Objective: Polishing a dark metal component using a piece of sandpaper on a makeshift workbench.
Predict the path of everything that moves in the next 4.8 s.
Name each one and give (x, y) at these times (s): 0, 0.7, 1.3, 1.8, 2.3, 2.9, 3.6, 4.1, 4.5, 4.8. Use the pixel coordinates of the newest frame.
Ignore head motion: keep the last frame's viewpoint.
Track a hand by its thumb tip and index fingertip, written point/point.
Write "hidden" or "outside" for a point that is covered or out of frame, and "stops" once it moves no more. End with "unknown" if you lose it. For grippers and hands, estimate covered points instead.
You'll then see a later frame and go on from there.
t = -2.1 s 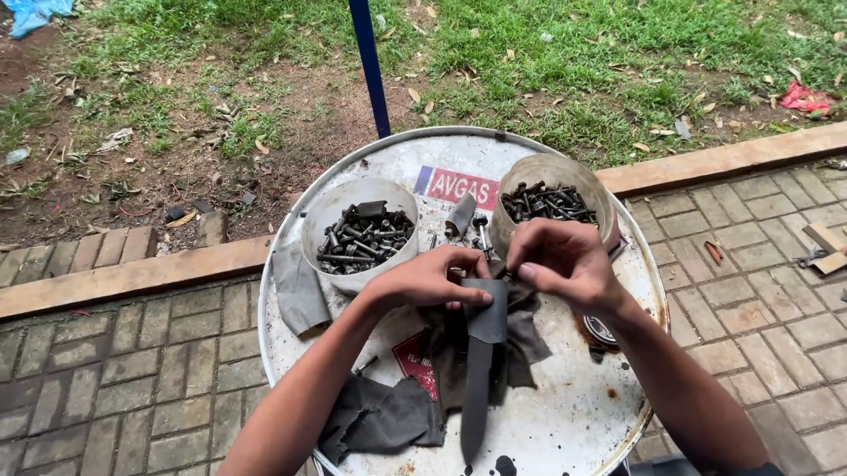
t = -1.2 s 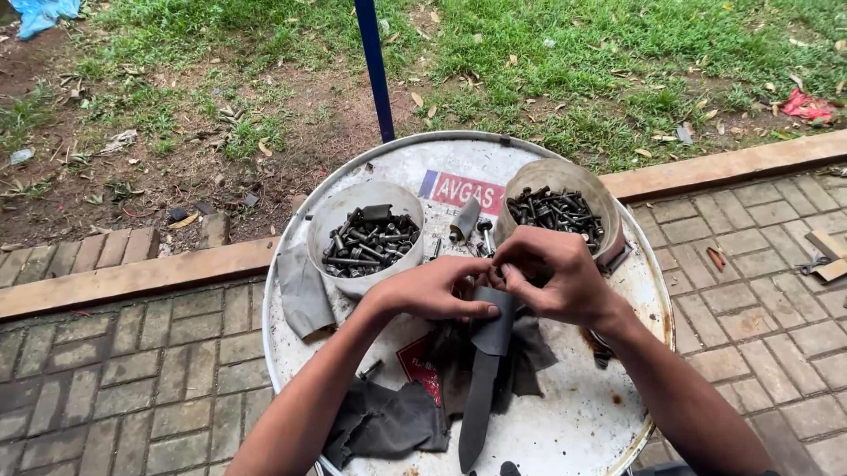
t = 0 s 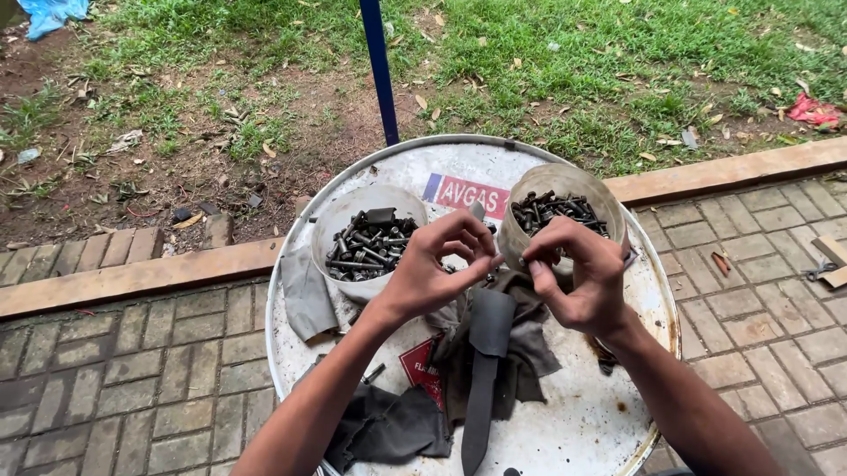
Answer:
left hand: (498, 259)/(496, 249) (515, 290)/(510, 284) (509, 290)/(502, 285) (513, 306)/(504, 296) (510, 312)/(503, 301) (509, 314)/(500, 304) (509, 314)/(497, 305) (509, 316)/(501, 310) (511, 316)/(493, 310) (512, 318)/(493, 314)
right hand: (528, 255)/(526, 258) (541, 282)/(533, 281) (543, 290)/(539, 291) (542, 361)/(539, 335) (529, 359)/(529, 340) (529, 358)/(527, 342) (531, 349)/(527, 344) (529, 349)/(524, 350) (523, 365)/(520, 352) (521, 367)/(520, 353)

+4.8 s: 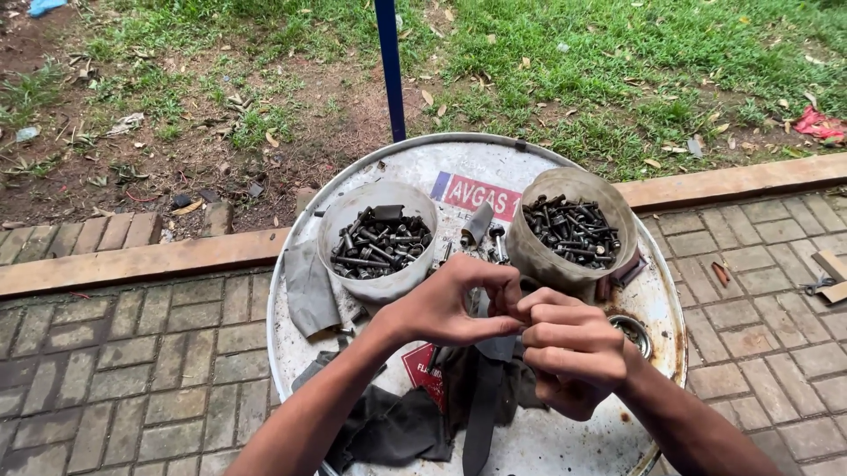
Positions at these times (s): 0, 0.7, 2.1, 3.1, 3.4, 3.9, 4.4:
left hand: (524, 325)/(504, 320) (515, 315)/(495, 310) (498, 303)/(486, 281) (493, 300)/(495, 297) (491, 300)/(497, 297) (489, 299)/(498, 294) (495, 301)/(491, 298)
right hand: (534, 376)/(531, 362) (542, 361)/(534, 353) (512, 320)/(506, 325) (499, 329)/(492, 319) (490, 334)/(498, 327) (491, 340)/(505, 331) (496, 351)/(508, 340)

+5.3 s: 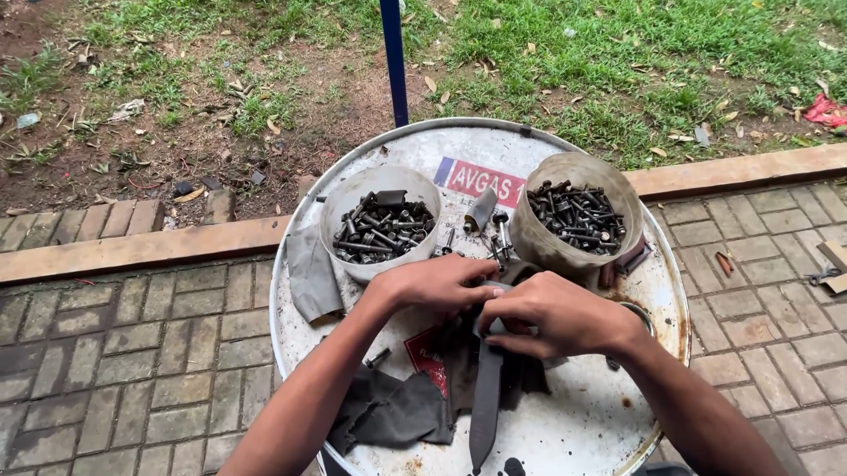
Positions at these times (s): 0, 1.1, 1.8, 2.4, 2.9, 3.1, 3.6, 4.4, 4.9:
curled grey sandpaper piece: (492, 321) (490, 315) (497, 323) (507, 330) (504, 332) (503, 333) (498, 339) stops
left hand: (498, 287)/(494, 286) (501, 290)/(492, 291) (503, 294)/(496, 295) (507, 305)/(505, 300) (507, 309)/(496, 284) (509, 310)/(490, 285) (505, 325)/(489, 295) (495, 328)/(488, 301) (496, 333)/(476, 307)
right hand: (485, 337)/(502, 330) (491, 336)/(484, 339) (508, 283)/(505, 284) (509, 271)/(506, 270) (505, 272)/(503, 271) (507, 274)/(509, 274) (496, 302)/(504, 303) (499, 312)/(511, 305) (498, 314)/(511, 304)

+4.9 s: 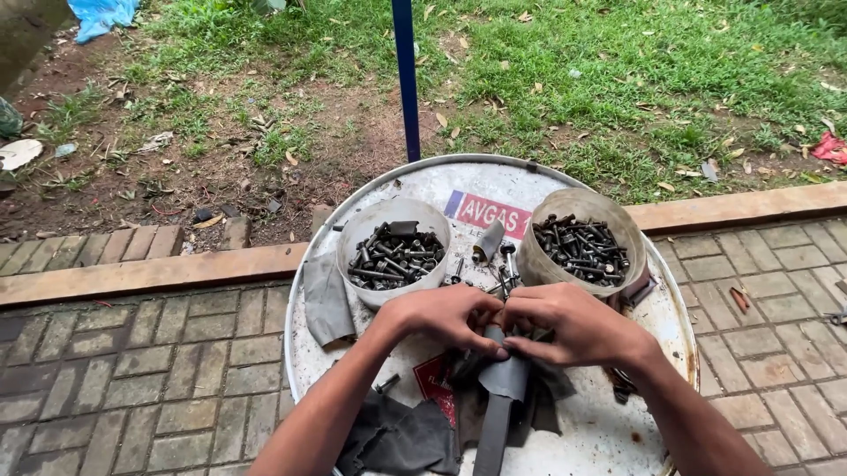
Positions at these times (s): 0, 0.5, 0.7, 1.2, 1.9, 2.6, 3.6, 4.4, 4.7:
dark flat metal blade: (496, 426) (497, 425) (496, 424) (495, 421) (493, 418) (495, 430) (537, 389) stops
curled grey sandpaper piece: (504, 369) (502, 366) (502, 366) (501, 369) (504, 373) (510, 388) (519, 333) (515, 343) (515, 344)
left hand: (504, 360)/(484, 335) (502, 353)/(479, 340) (503, 350)/(483, 340) (502, 354)/(481, 341) (496, 355)/(504, 309) (505, 373)/(508, 342) (525, 320)/(517, 295) (517, 326)/(513, 302) (523, 329)/(511, 306)
right hand: (505, 341)/(518, 331) (504, 335)/(512, 331) (504, 337)/(512, 333) (503, 340)/(511, 333) (506, 342)/(502, 336) (515, 350)/(526, 344) (518, 296)/(522, 295) (515, 313)/(512, 302) (515, 320)/(510, 302)

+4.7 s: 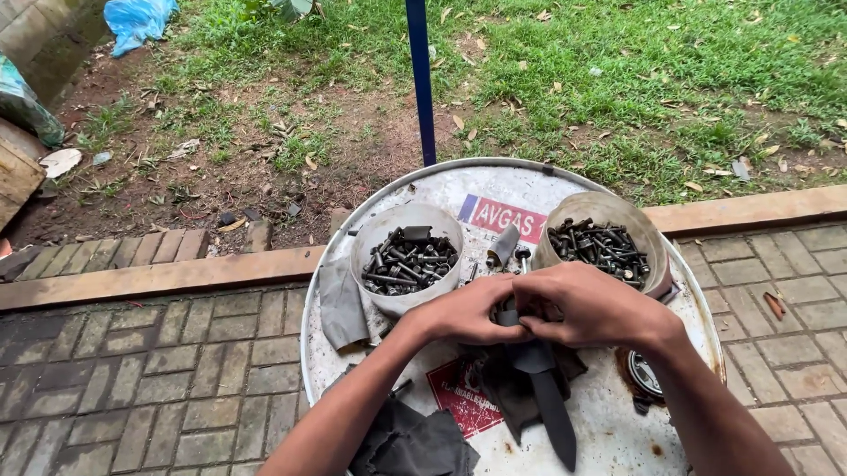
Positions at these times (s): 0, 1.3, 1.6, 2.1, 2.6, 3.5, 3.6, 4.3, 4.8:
left hand: (536, 334)/(525, 311) (528, 345)/(522, 315) (536, 353)/(523, 317) (534, 350)/(522, 320) (525, 345)/(514, 316) (526, 351)/(520, 321) (523, 350)/(519, 320) (527, 353)/(524, 320) (533, 353)/(522, 318)

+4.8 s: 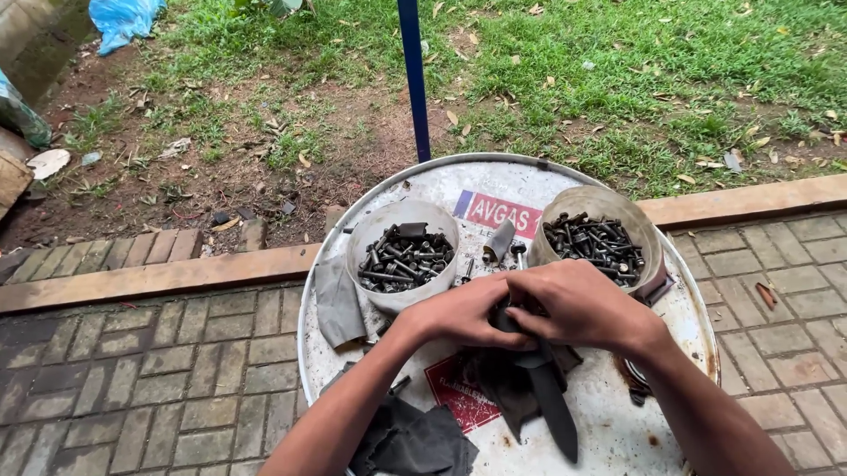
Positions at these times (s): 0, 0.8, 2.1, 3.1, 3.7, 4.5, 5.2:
left hand: (529, 347)/(519, 312) (531, 346)/(525, 308) (521, 343)/(516, 311) (526, 348)/(523, 305) (523, 353)/(522, 307) (519, 354)/(534, 285) (522, 354)/(523, 305)
right hand: (513, 311)/(517, 299) (520, 312)/(527, 301) (513, 321)/(518, 312) (516, 281)/(532, 281) (519, 319)/(521, 303) (523, 317)/(523, 301) (515, 322)/(513, 305)

